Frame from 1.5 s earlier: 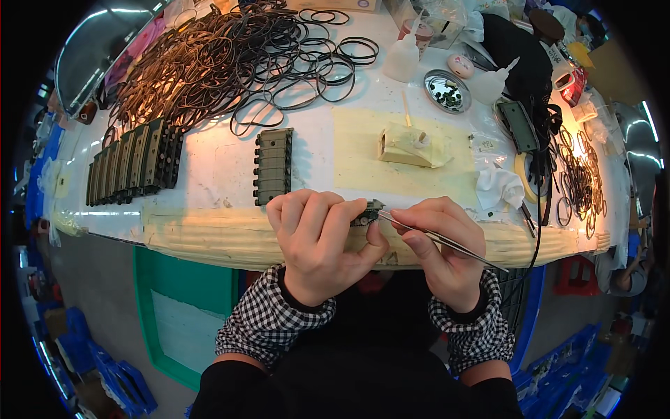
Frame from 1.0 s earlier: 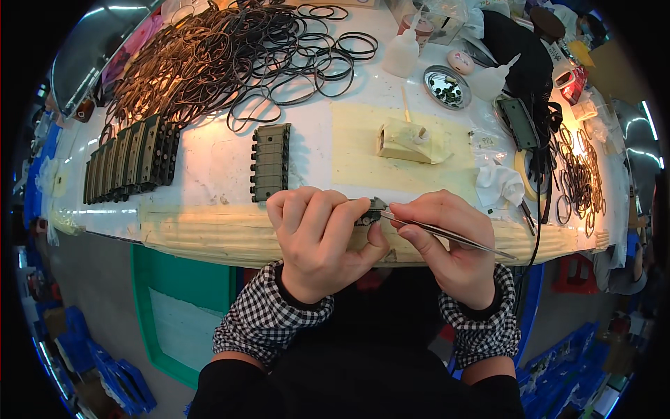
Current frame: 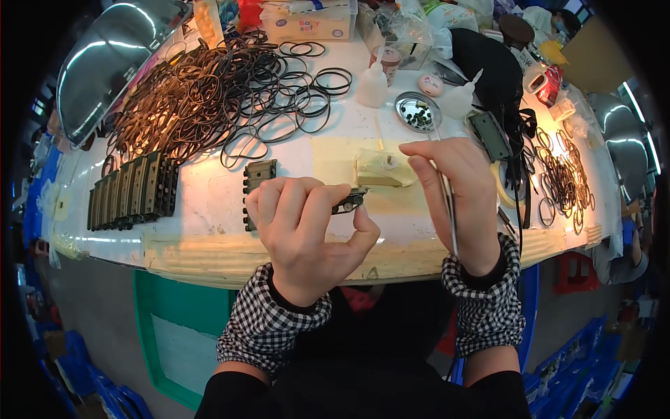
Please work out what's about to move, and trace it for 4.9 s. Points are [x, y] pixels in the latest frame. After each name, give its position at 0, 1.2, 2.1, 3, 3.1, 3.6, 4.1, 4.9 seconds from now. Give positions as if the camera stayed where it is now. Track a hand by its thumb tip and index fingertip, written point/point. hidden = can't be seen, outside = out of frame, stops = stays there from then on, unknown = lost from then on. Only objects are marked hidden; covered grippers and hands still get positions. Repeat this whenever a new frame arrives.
metal tweezers: [447, 197] [436, 192] [432, 191] [433, 194] [430, 193] [447, 187] [431, 209] [434, 216]
glue needle with wooden handle: hidden [380, 190] [382, 183] [384, 185] [382, 185] [409, 152] [399, 153] [399, 153]
right hand: [413, 166]/[418, 151] [405, 163]/[398, 170] [393, 166]/[391, 170] [395, 168]/[395, 172] [392, 171]/[393, 173] [422, 142]/[429, 146] [394, 200]/[410, 156] [381, 217]/[385, 197]

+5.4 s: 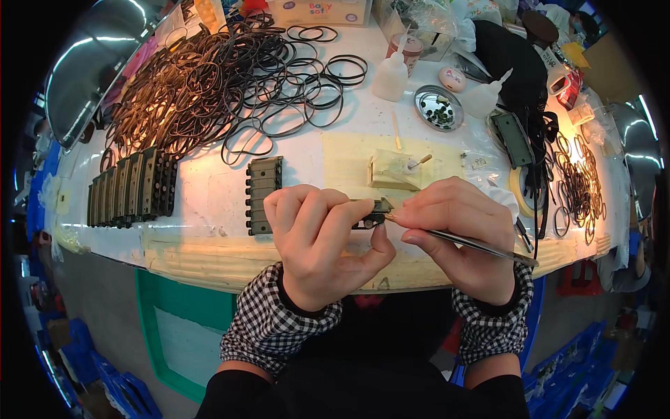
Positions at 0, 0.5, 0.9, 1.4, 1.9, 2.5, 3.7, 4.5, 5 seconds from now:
olive green toy tank chassis: [362, 216] [351, 209] [349, 208] [348, 208] [348, 209] [349, 208] [351, 208] [363, 219] [366, 222]
metal tweezers: [461, 240] [462, 236] [460, 230] [460, 230] [460, 234] [460, 232] [459, 239] [458, 227] [456, 224]

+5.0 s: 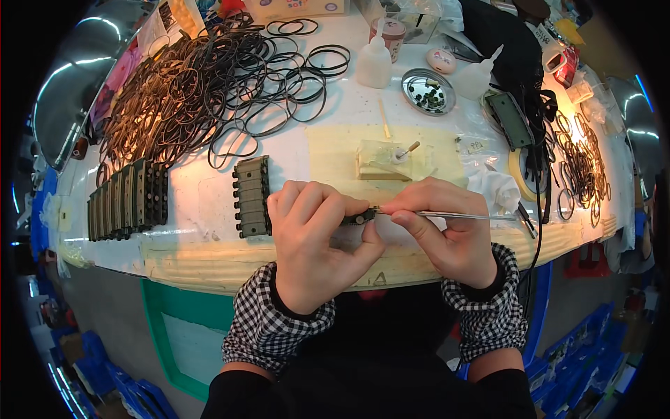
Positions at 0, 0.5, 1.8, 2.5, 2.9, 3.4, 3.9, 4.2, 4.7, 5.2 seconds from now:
olive green toy tank chassis: [356, 217] [353, 218] [356, 217] [348, 213] [353, 222] [364, 222] [356, 218] [337, 203] [344, 206] [341, 207]
metal tweezers: [450, 215] [448, 214] [447, 232] [465, 232] [428, 228] [444, 221] [434, 217] [459, 181] [453, 201] [440, 203]
glue needle with wooden handle: [410, 149] [410, 149] [410, 149] [410, 149] [410, 149] [410, 149] [410, 149] [410, 149] [395, 192] [381, 197]
left hand: [366, 227]/[358, 213] [364, 227]/[358, 213] [365, 227]/[359, 213] [360, 233]/[359, 214] [356, 236]/[358, 220] [364, 231]/[372, 212] [361, 235]/[364, 217] [351, 211]/[343, 190] stops
right hand: [397, 218]/[392, 209] [395, 218]/[390, 207] [391, 227]/[392, 217] [413, 229]/[414, 206] [387, 229]/[392, 218] [399, 223]/[404, 216] [401, 214]/[401, 208] [431, 153]/[437, 139] [414, 178]/[412, 173] [400, 183]/[400, 181]

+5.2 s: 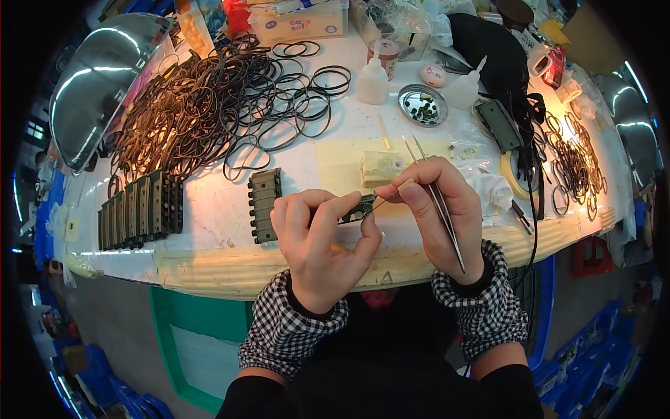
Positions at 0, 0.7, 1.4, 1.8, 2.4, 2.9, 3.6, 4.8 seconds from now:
olive green toy tank chassis: [350, 212] [344, 215] [369, 224] [378, 228] [375, 235] [379, 245] [370, 234] [350, 229]
metal tweezers: [438, 202] [435, 182] [433, 236] [465, 176] [481, 198] [467, 202] [482, 200] [431, 221]
glue needle with wooden handle: [385, 200] [405, 159] [408, 157] [408, 157] [422, 163] [412, 195] [421, 169] hidden
left hand: [358, 217]/[354, 198] [358, 228]/[346, 204] [367, 237]/[363, 202] [363, 237]/[370, 218] [358, 243]/[372, 223] [363, 251]/[377, 227] [355, 244]/[360, 218] [330, 245]/[343, 212]
right hand: [402, 187]/[401, 185] [415, 164]/[419, 146] [391, 226]/[394, 209] [430, 150]/[434, 140] [431, 157]/[442, 156] [425, 177]/[428, 179] [431, 157]/[436, 158] [395, 221]/[396, 194]

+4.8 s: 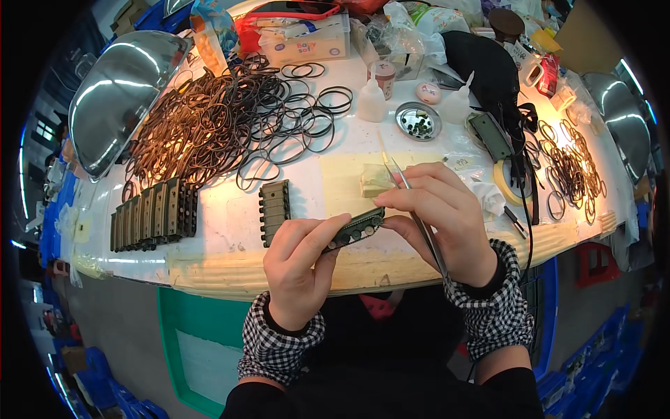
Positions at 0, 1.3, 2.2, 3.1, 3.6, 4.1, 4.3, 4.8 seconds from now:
olive green toy tank chassis: [349, 231] [330, 208] [355, 235] [218, 238] [162, 251] [116, 224] stops
metal tweezers: [421, 222] [393, 237] [412, 242] [391, 259] [393, 269] [384, 266] stops
left hand: [332, 248]/[343, 216] [319, 225]/[299, 155] [334, 246]/[335, 191] [231, 273]/[216, 257] [170, 256]/[151, 247] [117, 223]/[114, 224] [116, 226]/[116, 227] [101, 228]/[97, 228]
right hand: [389, 224]/[388, 198] [358, 224]/[367, 210] [359, 245]/[359, 213] [360, 265]/[357, 240] [367, 273]/[365, 255] [360, 260]/[359, 251] [360, 261]/[360, 252] [356, 269]/[356, 254]

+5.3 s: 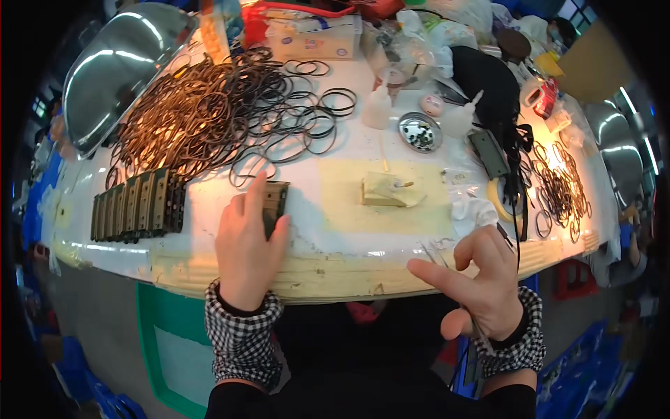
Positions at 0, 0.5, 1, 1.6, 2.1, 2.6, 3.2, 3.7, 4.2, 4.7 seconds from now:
olive green toy tank chassis: [273, 209] [293, 227] [282, 236] [284, 238] [301, 223] [301, 227] [367, 276] [358, 280] [356, 285] [324, 287]
metal tweezers: [456, 290] [579, 188] hidden hidden [575, 158] [583, 161] [478, 217] [451, 224] [446, 225] [454, 218]
black rubber track loop: hidden hidden hidden hidden [566, 161] [571, 161] [422, 239] [406, 227] [411, 250] [393, 254]
left hand: [284, 216]/[261, 171] [277, 214]/[290, 182] [273, 218]/[284, 195] [269, 223]/[293, 200] [268, 210]/[297, 173] [289, 219]/[295, 188] [376, 292]/[396, 245] [374, 293]/[389, 247] [371, 302]/[384, 247] [306, 291]/[350, 232]
right hand: [425, 321]/[432, 261] [576, 186]/[577, 184] [557, 168]/[558, 167] [565, 164]/[568, 163] [570, 163]/[572, 157] [573, 152]/[575, 150] [432, 223]/[428, 215] [412, 226]/[412, 213] [410, 228]/[408, 220] [410, 243]/[401, 231]

